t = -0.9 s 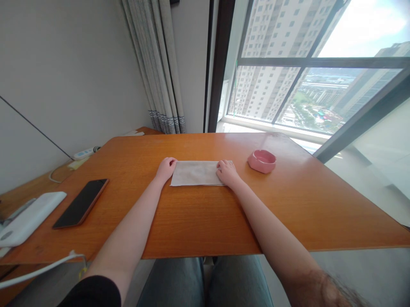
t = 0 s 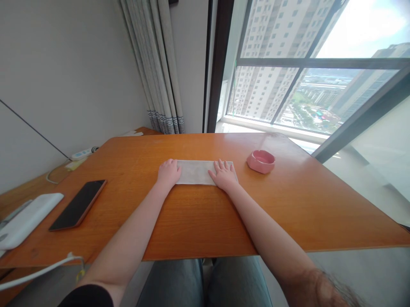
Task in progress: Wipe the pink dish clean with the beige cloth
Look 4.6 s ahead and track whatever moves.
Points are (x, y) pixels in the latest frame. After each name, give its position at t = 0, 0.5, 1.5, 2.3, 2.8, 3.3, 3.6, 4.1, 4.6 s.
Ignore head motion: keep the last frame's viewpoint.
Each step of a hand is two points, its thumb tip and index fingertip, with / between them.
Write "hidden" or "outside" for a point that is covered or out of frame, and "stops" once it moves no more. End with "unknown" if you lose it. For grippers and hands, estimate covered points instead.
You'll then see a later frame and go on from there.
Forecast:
beige cloth: (199, 172) (195, 171) (195, 168) (252, 187) (281, 192) stops
pink faceted dish: (261, 161) (261, 161) (261, 161) (261, 161) (261, 161) (261, 161) (261, 161) (261, 159) (211, 163)
left hand: (181, 166)/(178, 164) (170, 168)/(169, 164) (209, 175)/(207, 173) (203, 178)/(204, 172) (204, 178)/(205, 172) (203, 185)/(207, 183) (204, 184)/(208, 183) (207, 183)/(208, 184) (206, 178)/(211, 165)
right hand: (209, 170)/(215, 162) (217, 172)/(215, 162) (216, 171)/(214, 157) (233, 194)/(232, 176) (264, 179)/(257, 171) (202, 179)/(192, 173) (203, 180)/(194, 174) (252, 160)/(257, 158) (209, 173)/(212, 174)

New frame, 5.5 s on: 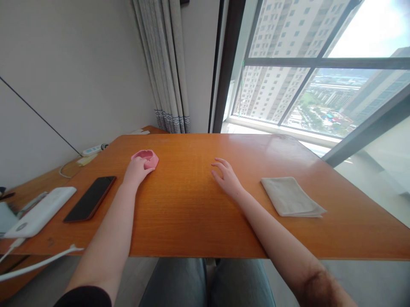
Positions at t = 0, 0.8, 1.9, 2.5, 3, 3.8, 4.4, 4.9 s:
beige cloth: (290, 197) (247, 188) (126, 195) (126, 195) (126, 195) (126, 195) (126, 195) (133, 193)
pink faceted dish: (145, 160) (144, 161) (144, 161) (144, 161) (145, 159) (218, 171) stops
left hand: (154, 168)/(150, 160) (215, 198)/(219, 194) (203, 178)/(205, 176) (215, 176)/(218, 174) (156, 161)/(150, 160) (225, 185)/(221, 180) (207, 176)/(207, 164) (124, 192)/(121, 184)
right hand: (213, 172)/(211, 167) (251, 191)/(256, 188) (215, 174)/(214, 163) (216, 173)/(210, 169) (224, 163)/(222, 157) (226, 161)/(221, 158) (227, 166)/(222, 160) (228, 166)/(223, 160)

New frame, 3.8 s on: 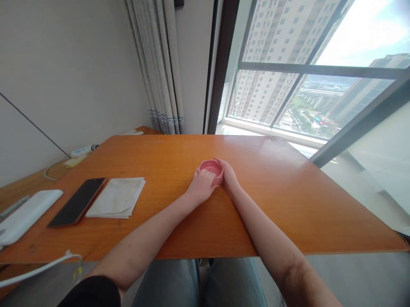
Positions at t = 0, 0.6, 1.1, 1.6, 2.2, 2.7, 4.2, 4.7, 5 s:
beige cloth: (118, 197) (118, 197) (124, 196) (144, 171) (207, 169) (202, 165) (201, 165) (199, 165) (206, 170)
pink faceted dish: (211, 172) (211, 174) (211, 173) (210, 173) (214, 169) hidden (209, 163) (207, 162) (211, 165)
left hand: (217, 186)/(214, 181) (200, 177)/(200, 165) (115, 195)/(111, 186) (143, 163)/(139, 161) (215, 183)/(214, 182) (208, 181)/(211, 177) (208, 179)/(207, 178) (204, 177)/(205, 175) (205, 180)/(206, 182)

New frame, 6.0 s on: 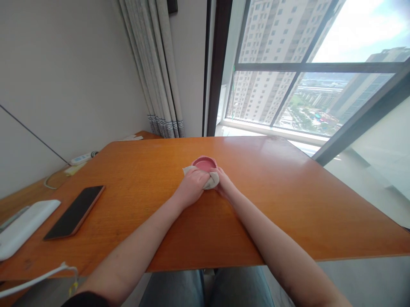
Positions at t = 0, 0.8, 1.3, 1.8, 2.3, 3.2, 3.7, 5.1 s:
beige cloth: (204, 177) (207, 178) (213, 185) (215, 185) (211, 182) (201, 164) (199, 163) (201, 159)
left hand: (208, 184)/(211, 183) (208, 183)/(212, 183) (207, 187)/(214, 185) (211, 191)/(216, 188) (209, 184)/(211, 177) (198, 177)/(205, 162) (208, 183)/(203, 172) (206, 182)/(205, 173)

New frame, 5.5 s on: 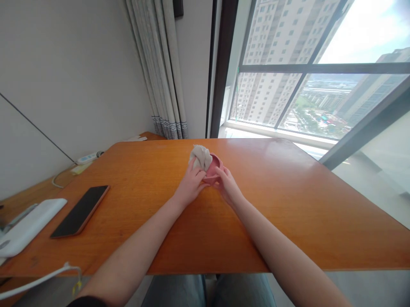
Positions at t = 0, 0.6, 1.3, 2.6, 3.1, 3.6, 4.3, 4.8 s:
beige cloth: (201, 159) (212, 166) (213, 172) (209, 169) (210, 172) (203, 172) (193, 165) (202, 162)
left hand: (210, 183)/(208, 180) (208, 182)/(207, 163) (208, 185)/(215, 176) (209, 183)/(217, 179) (207, 184)/(212, 182) (208, 183)/(211, 181) (182, 163)/(186, 159) (202, 170)/(204, 163)

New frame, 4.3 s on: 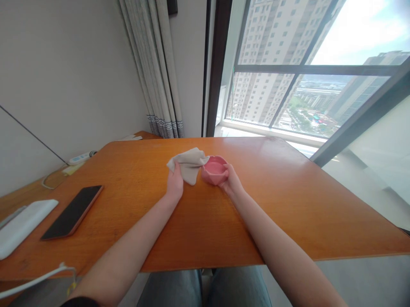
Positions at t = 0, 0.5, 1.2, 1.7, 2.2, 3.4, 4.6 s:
beige cloth: (188, 164) (197, 160) (195, 159) (202, 162) (201, 170) (192, 162) (196, 161)
pink faceted dish: (215, 171) (210, 173) (206, 169) (213, 176) (217, 170) (204, 169) (206, 169)
left hand: (178, 162)/(182, 158) (198, 169)/(200, 161) (210, 184)/(193, 157) (209, 185)/(203, 162) (202, 174)/(202, 167) (206, 178)/(192, 158) (208, 183)/(197, 161)
right hand: (222, 164)/(217, 159) (219, 166)/(214, 161) (207, 171)/(205, 165) (215, 170)/(211, 166) (222, 168)/(221, 164) (207, 169)/(203, 167) (208, 168)/(205, 162)

